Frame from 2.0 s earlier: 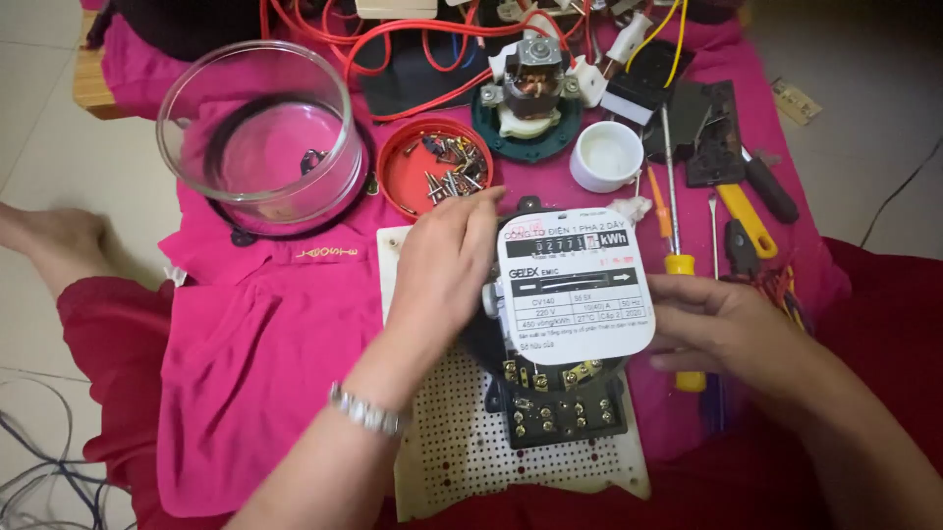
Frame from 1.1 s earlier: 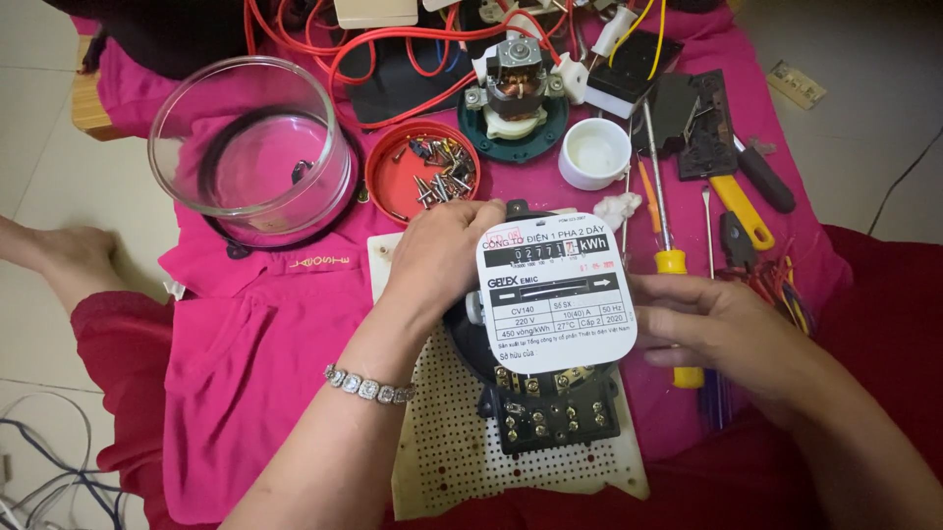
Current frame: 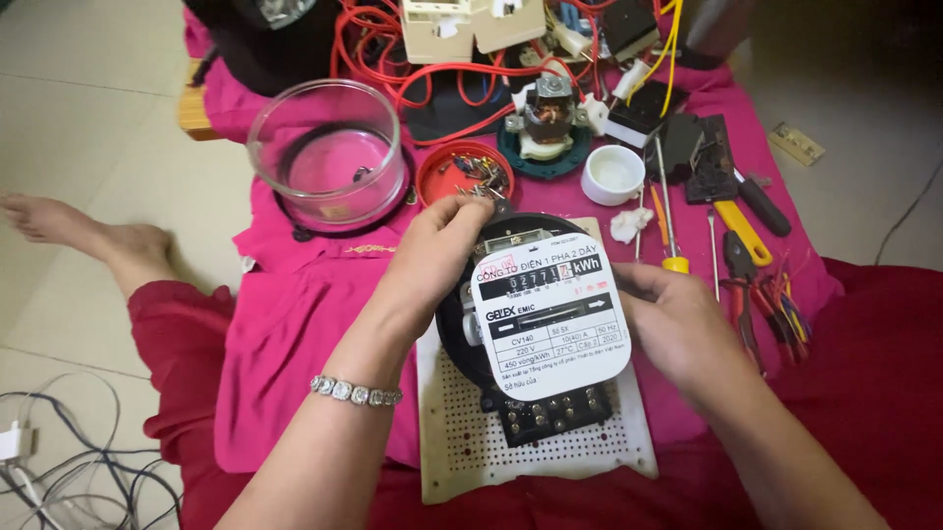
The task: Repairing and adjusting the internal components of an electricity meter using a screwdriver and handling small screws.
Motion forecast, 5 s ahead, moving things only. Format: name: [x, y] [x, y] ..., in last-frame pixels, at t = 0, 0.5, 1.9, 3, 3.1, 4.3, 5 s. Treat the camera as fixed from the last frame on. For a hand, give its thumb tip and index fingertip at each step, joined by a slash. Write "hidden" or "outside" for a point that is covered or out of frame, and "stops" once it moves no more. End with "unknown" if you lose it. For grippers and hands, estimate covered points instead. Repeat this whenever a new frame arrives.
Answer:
electricity meter with white faceplate: [542, 327] [515, 343] [525, 327] stops
small dark metal hanger bracket: [362, 174] [362, 174] hidden hidden hidden [545, 205] [531, 231]
left hand: [494, 207]/[503, 212] [473, 238]/[476, 248] [362, 222]/[362, 201] [382, 215]/[381, 192] [379, 215]/[386, 203] [534, 191]/[540, 175] [532, 218]/[533, 204]
right hand: [599, 299]/[596, 278] [565, 319]/[563, 301] [586, 274]/[573, 265] [581, 269]/[564, 267] [582, 274]/[566, 265] [561, 176]/[532, 180] [591, 259]/[571, 222]

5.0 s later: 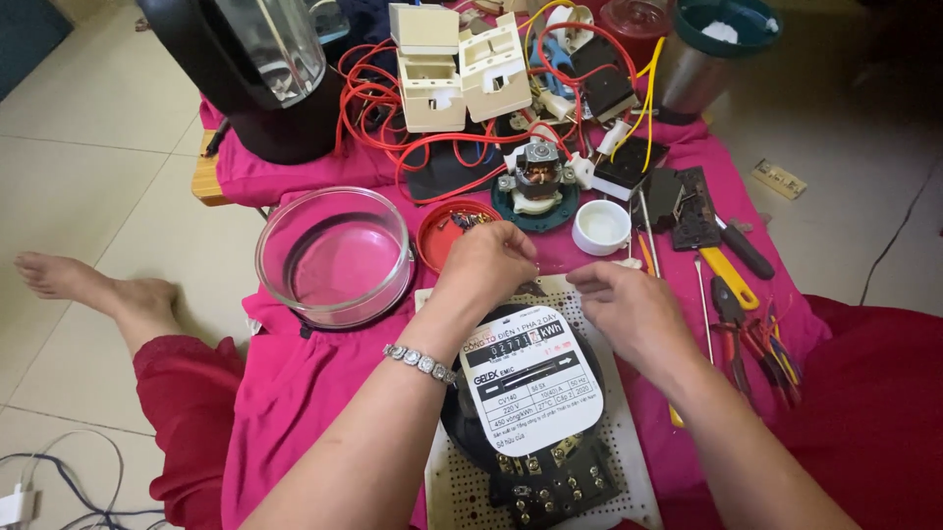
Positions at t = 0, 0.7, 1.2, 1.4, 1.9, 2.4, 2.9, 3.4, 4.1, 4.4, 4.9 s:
electricity meter with white faceplate: [528, 403] [528, 403] [528, 403] [528, 403] [528, 403] [528, 403] [528, 403] [530, 398] [531, 410] [529, 425] [532, 429]
small dark metal hanger bracket: [530, 287] [534, 288] [537, 289] [539, 290] [474, 274] [447, 303] [448, 301] [449, 298] [455, 298] [469, 298] [467, 297]
left hand: [531, 277]/[531, 263] [549, 291]/[546, 275] [554, 290]/[554, 270] [547, 282]/[545, 263] [471, 271]/[458, 251] [448, 306]/[441, 284] [442, 304]/[438, 285] [438, 304]/[438, 289] [442, 302]/[447, 295] [467, 306]/[469, 293] [461, 303]/[468, 280]
right hand: [591, 315]/[569, 278] [593, 307]/[575, 279] [567, 280]/[567, 267] [605, 282]/[608, 268] [593, 330]/[587, 311] [588, 311]/[591, 289] [597, 297]/[595, 285] [546, 312]/[530, 316] [552, 320]/[529, 302] stops

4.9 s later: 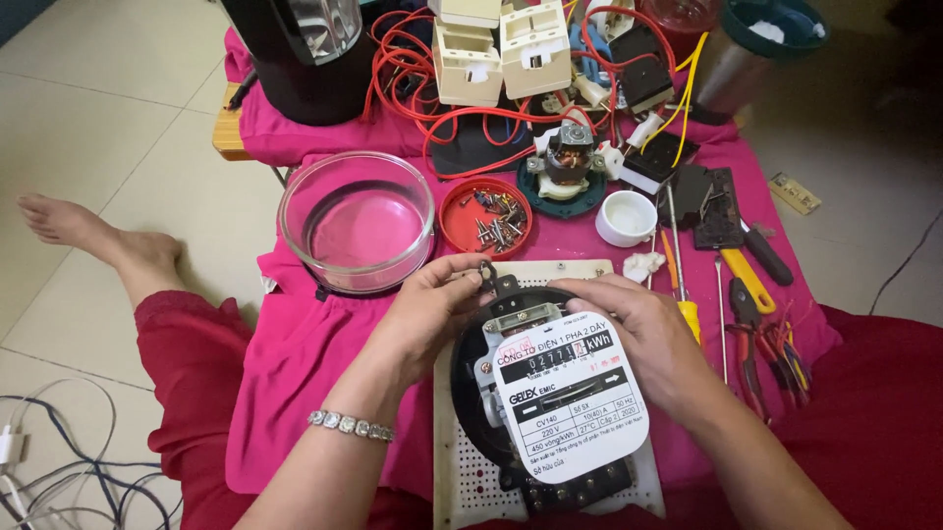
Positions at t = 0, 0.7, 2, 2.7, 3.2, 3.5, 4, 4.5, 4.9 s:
electricity meter with white faceplate: [558, 400] [559, 406] [561, 398] [569, 404] [562, 386] [563, 385] [563, 381] [557, 386] [559, 388]
left hand: [481, 278]/[488, 256] [481, 267]/[491, 261] [512, 278]/[513, 274] [510, 293]/[516, 288] [504, 270]/[512, 285] [508, 271]/[514, 286] [513, 274]/[515, 290] [509, 264]/[504, 288] [502, 263]/[498, 290]
right hand: [573, 306]/[550, 287] [572, 309]/[547, 287] [580, 312]/[557, 288] [580, 316]/[557, 296] [584, 309]/[562, 284] [583, 306]/[565, 281] [582, 310]/[562, 281] [614, 270]/[606, 269] [609, 285]/[599, 270]

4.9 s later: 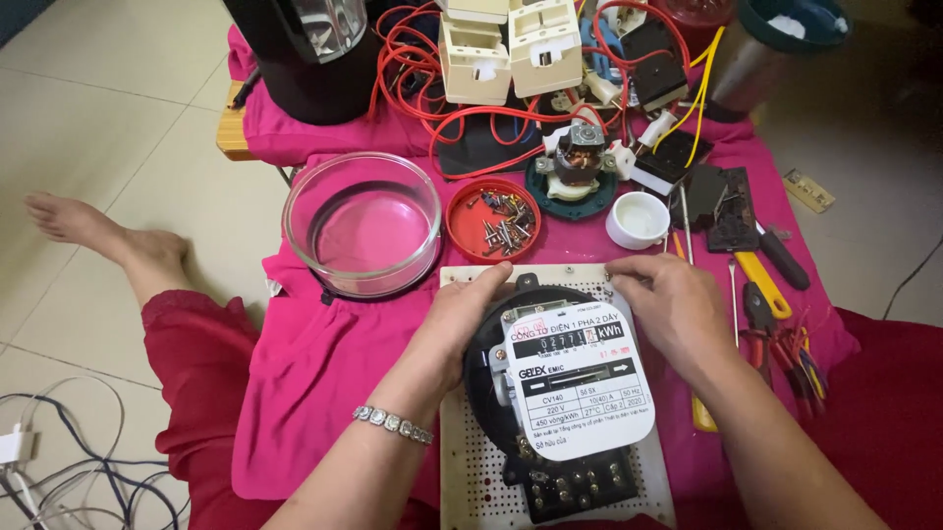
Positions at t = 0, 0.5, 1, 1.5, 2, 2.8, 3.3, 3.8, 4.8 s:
red-handled screwdriver: hidden [656, 311] [656, 311] [656, 311] [656, 311] [662, 308] [707, 329] [678, 301] [702, 341]
left hand: [509, 264]/[504, 290] [505, 282]/[516, 308] [505, 281]/[516, 308] [504, 284]/[515, 316] [504, 286]/[514, 313] [509, 290]/[508, 309] [503, 290]/[513, 316] stops
right hand: [618, 286]/[608, 271] [700, 284]/[707, 285] [688, 291]/[703, 290] [699, 288]/[709, 283] [750, 315]/[750, 321] [649, 315]/[679, 333] [726, 336]/[703, 320] [682, 312]/[655, 299] [689, 334]/[641, 304]

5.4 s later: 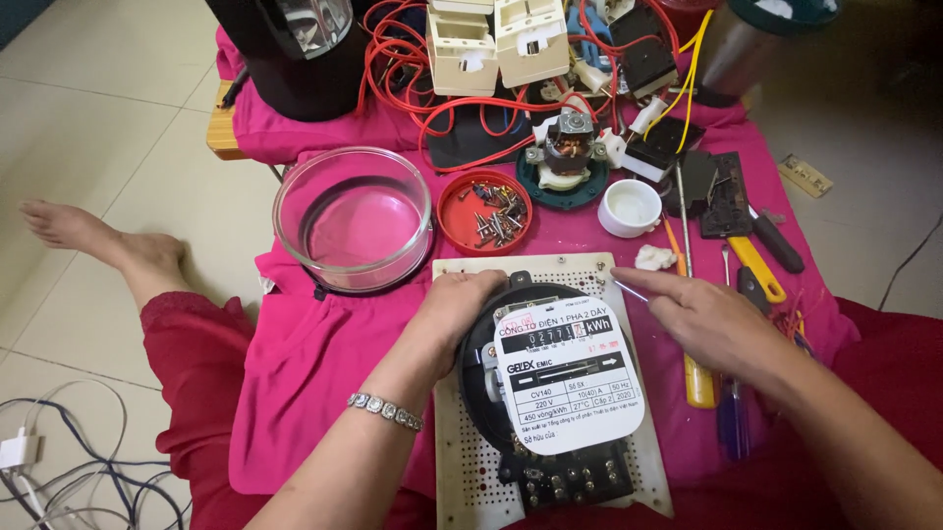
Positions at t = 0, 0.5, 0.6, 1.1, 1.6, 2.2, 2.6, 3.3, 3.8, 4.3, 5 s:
red-handled screwdriver: [693, 324] [687, 320] [687, 321] [685, 321] [657, 309] [670, 313] [674, 330] [690, 357] [687, 366] [680, 360] [733, 268]
small silver screw: [600, 266] [600, 266] [600, 266] [600, 266] [600, 266] [600, 266] [600, 266] [589, 275] [588, 267] [574, 260] [604, 250]
right hand: [660, 306]/[616, 273] [656, 305]/[611, 275] [648, 302]/[606, 275] [650, 301]/[607, 274] [613, 287]/[575, 281] [641, 294]/[593, 269] [641, 313]/[618, 284] [687, 385]/[683, 348] [700, 407]/[690, 366] [721, 355]/[660, 343] [724, 289]/[716, 258]

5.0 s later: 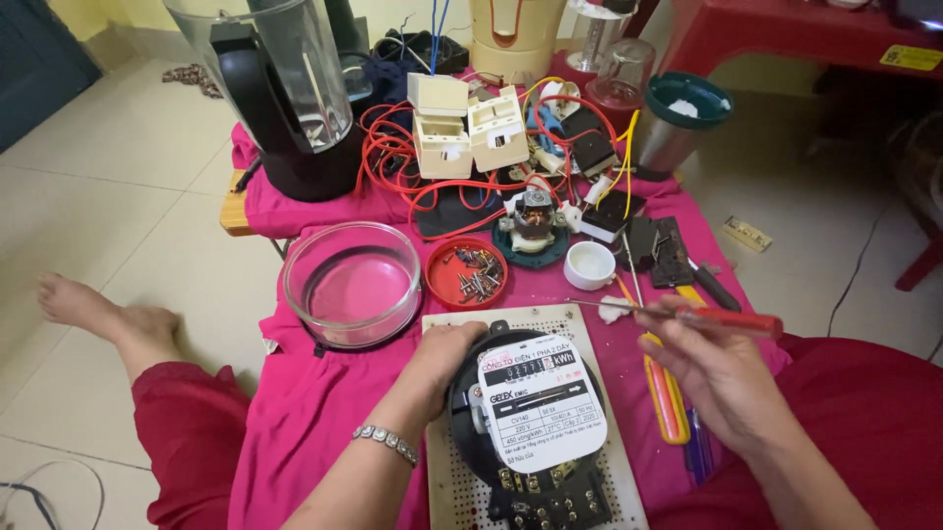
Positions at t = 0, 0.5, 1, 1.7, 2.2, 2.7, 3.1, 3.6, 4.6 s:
red-handled screwdriver: [678, 314] [666, 301] [654, 278] [621, 280] [604, 281] [578, 277] [570, 276] [554, 268] [549, 272]
small silver screw: [569, 300] [537, 308] [518, 340] hidden hidden hidden hidden hidden hidden
right hand: [671, 330]/[662, 305] [681, 300]/[676, 295] [656, 280]/[647, 266] [602, 292]/[598, 269] [587, 298]/[583, 274] [557, 296]/[569, 275] [552, 301]/[553, 278] [541, 304]/[538, 281] [533, 317]/[517, 289]

